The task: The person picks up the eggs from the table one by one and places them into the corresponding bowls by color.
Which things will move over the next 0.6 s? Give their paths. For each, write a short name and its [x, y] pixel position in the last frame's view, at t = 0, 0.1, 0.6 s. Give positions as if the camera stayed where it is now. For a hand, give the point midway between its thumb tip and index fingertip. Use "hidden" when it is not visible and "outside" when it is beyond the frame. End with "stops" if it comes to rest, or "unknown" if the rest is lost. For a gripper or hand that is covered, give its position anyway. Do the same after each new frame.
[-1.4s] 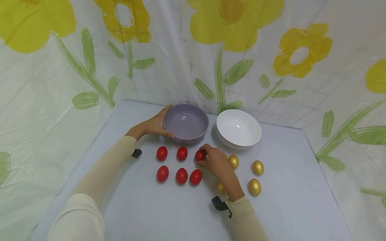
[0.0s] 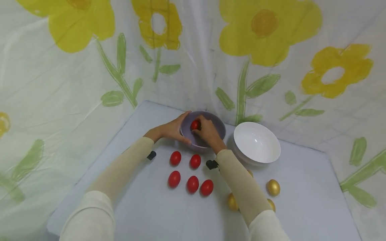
right hand: [192, 125] [193, 125] [202, 118]

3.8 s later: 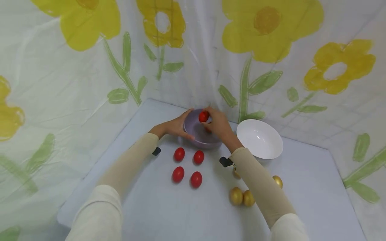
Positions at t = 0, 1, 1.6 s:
right hand: [200, 118] [201, 123] [210, 105]

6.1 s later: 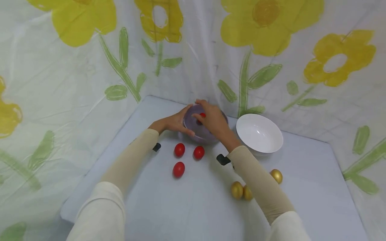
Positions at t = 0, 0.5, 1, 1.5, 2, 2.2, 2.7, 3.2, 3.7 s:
red egg: [179, 169] [179, 169] [179, 169] [179, 169] [179, 170] [179, 170] [191, 148] [203, 116] [195, 121]
right hand: [192, 109] [193, 111] [182, 145] [177, 165] [175, 171] [175, 171] [187, 150] [200, 117] [190, 122]

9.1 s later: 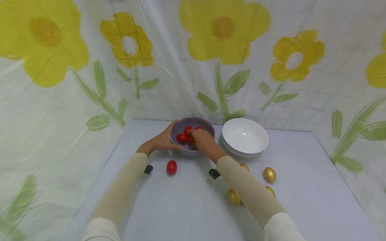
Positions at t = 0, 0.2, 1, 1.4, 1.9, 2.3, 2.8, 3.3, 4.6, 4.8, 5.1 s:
red egg: [171, 167] [171, 167] [171, 167] [171, 167] [172, 167] [172, 166] [181, 149] [200, 137] hidden hidden hidden
right hand: [189, 142] [190, 141] [168, 142] [165, 164] [168, 167] [168, 167] [176, 151] [197, 137] stops

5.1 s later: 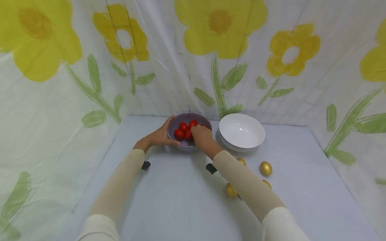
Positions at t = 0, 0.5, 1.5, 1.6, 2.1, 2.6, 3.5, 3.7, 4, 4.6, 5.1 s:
golden egg: [229, 165] [229, 165] [229, 165] [229, 165] [229, 165] [229, 165] [229, 165] [229, 165] [228, 164] [226, 161] [232, 132]
right hand: [194, 136] [200, 124] [254, 128] [256, 132] [254, 134] stops

